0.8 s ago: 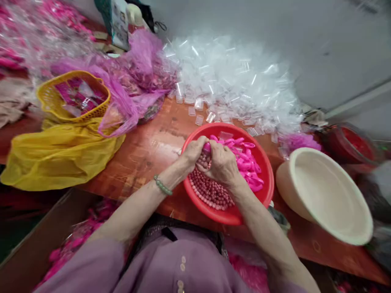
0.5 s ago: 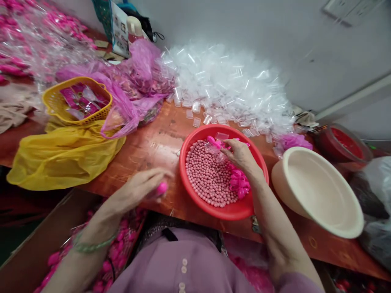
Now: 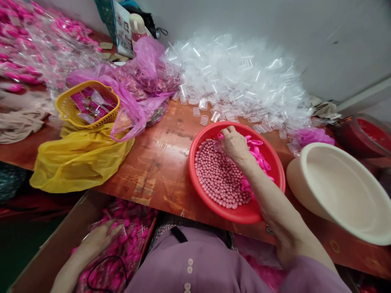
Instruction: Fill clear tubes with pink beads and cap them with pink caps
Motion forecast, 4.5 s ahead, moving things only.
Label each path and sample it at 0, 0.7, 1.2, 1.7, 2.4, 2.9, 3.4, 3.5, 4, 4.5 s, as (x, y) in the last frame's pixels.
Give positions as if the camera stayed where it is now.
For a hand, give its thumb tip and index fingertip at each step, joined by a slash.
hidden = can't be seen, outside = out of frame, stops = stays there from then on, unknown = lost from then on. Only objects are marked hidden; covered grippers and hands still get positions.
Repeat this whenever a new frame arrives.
clear plastic tube: hidden hidden hidden hidden hidden hidden (224, 161) (227, 158) (233, 156) (230, 158)
right hand: (220, 139)/(221, 136) (220, 154)/(220, 156) (228, 168)/(224, 163) (230, 167)/(227, 162) (227, 176)/(228, 167) (222, 179)/(216, 171) (221, 172)/(220, 157) (224, 171)/(223, 156) (228, 165)/(225, 150) (232, 161)/(239, 159)

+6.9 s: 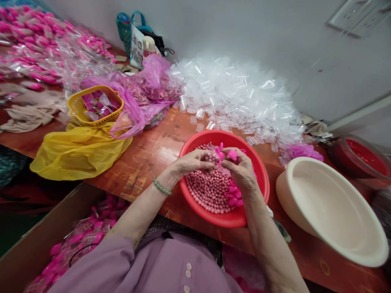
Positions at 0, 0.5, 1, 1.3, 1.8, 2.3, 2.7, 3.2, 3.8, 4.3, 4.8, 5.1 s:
clear plastic tube: (211, 158) (211, 164) (207, 158) (207, 156) (208, 156) (206, 153) (205, 149) (199, 145) (209, 151) (208, 152) (209, 156) (209, 158)
pink plastic cap: (232, 155) (226, 171) (235, 159) (219, 170) (220, 169) (215, 163) (217, 152) (209, 149) (221, 148) (222, 148) (219, 148) (214, 150)
left hand: (220, 168)/(217, 164) (223, 178)/(222, 171) (216, 161)/(217, 158) (221, 161)/(219, 161) (219, 170)/(220, 161) (217, 164)/(214, 154) (218, 160)/(214, 152) (216, 153)/(207, 147) (221, 163)/(215, 158) (221, 161)/(215, 157) (220, 165)/(212, 161) (218, 168)/(212, 165)
right hand: (219, 159)/(222, 152) (207, 173)/(216, 164) (220, 159)/(224, 151) (212, 172)/(214, 163) (217, 171)/(217, 165) (220, 162)/(214, 162) (220, 149)/(223, 151) (207, 153)/(208, 146) (222, 148)/(222, 141) (220, 148)/(223, 144) (220, 148)/(222, 144) (214, 150)/(217, 145)

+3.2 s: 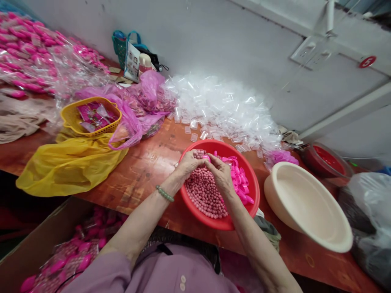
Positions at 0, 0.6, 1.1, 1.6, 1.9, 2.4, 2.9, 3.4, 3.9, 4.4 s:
clear plastic tube: (199, 155) (208, 160) (207, 160) (208, 164) (208, 166) (206, 165) stops
pink plastic cap: (207, 158) (218, 157) (219, 157) (217, 156) (213, 159) (210, 157) (212, 159) (209, 158) stops
left hand: (214, 161)/(205, 156) (219, 171)/(212, 166) (220, 168)/(213, 165) (219, 172)/(211, 169) (216, 175)/(211, 172) (217, 173)/(209, 170) (216, 173)/(208, 171) (214, 172)/(210, 170) (211, 155)/(212, 165) (199, 143)/(210, 162)
right hand: (205, 161)/(205, 155) (219, 156)/(218, 150) (218, 157)/(220, 153) (218, 157)/(219, 153) (213, 159)/(214, 155) (212, 157)/(214, 156) (201, 174)/(210, 156) (203, 171)/(207, 153) (199, 171)/(206, 154) (202, 167)/(215, 149)

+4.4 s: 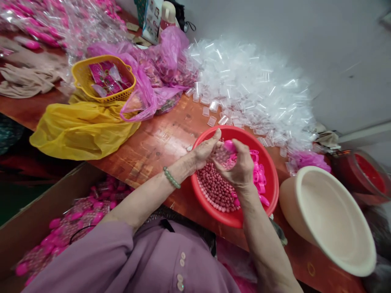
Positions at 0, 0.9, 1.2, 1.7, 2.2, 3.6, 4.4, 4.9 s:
clear plastic tube: (222, 155) (218, 158) (216, 162) hidden hidden hidden hidden hidden
pink plastic cap: (229, 146) (224, 148) (220, 151) hidden hidden hidden hidden hidden
left hand: (221, 127)/(231, 152) (229, 135)/(230, 148) (222, 141)/(222, 150) unknown
right hand: (219, 156)/(240, 138) (211, 160)/(222, 141) (212, 161)/(220, 143) (242, 156)/(239, 154) (232, 143)/(235, 140) (218, 154)/(213, 153) unknown

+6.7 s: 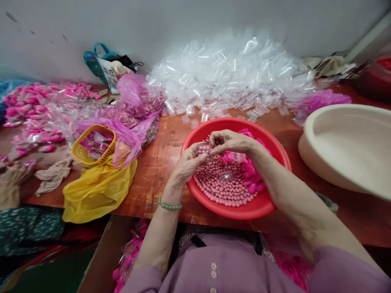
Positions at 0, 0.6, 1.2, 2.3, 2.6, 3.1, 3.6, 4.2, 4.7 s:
clear plastic tube: (204, 149) (200, 151) (198, 149) (196, 149) (194, 148) (199, 150) (199, 152) (199, 153) (196, 156)
pink plastic cap: hidden hidden hidden (208, 148) (208, 149) (212, 155) (213, 156) (199, 142) (198, 149)
left hand: (212, 154)/(209, 144) (205, 155)/(205, 144) (207, 148)/(203, 144) (208, 148)/(202, 145) (206, 145)/(200, 143) (213, 151)/(210, 148) (213, 154)/(209, 151) (215, 158)/(209, 155) (213, 159)/(205, 160)
right hand: (210, 155)/(213, 147) (223, 176)/(223, 177) (213, 161)/(211, 159) (208, 158)/(208, 152) (212, 157)/(204, 152) (211, 157)/(206, 150) (208, 161)/(212, 155) (196, 145)/(203, 140) (197, 148)/(201, 145)

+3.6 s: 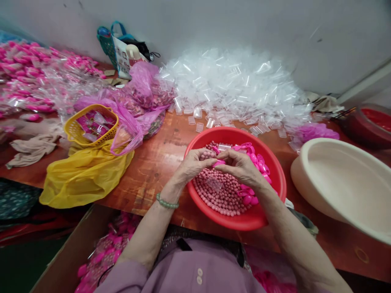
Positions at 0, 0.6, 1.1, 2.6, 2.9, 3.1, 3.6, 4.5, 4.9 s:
clear plastic tube: (207, 155) (207, 157) (204, 159) (204, 160) (204, 163) (203, 161) (134, 230) hidden hidden
pink plastic cap: (219, 163) (210, 147) (207, 153) (204, 150) (203, 154) (202, 151) (140, 219) hidden hidden
clear plastic tube: (213, 185) (213, 185) (213, 185) hidden hidden hidden (213, 179) (207, 180) (208, 167)
left hand: (222, 161)/(217, 157) (224, 165)/(216, 160) (223, 165)/(212, 165) (203, 135)/(212, 153) (201, 139)/(204, 154) (198, 139)/(203, 152) (140, 210)/(145, 219) (176, 187)/(181, 184) (203, 167)/(202, 156)
right hand: (214, 167)/(218, 162) (207, 149)/(214, 145) (207, 152)/(211, 149) (199, 167)/(201, 139) (201, 167)/(198, 146) (200, 166)/(195, 145) (210, 186)/(212, 182) (211, 184)/(205, 184) (208, 179)/(204, 170)

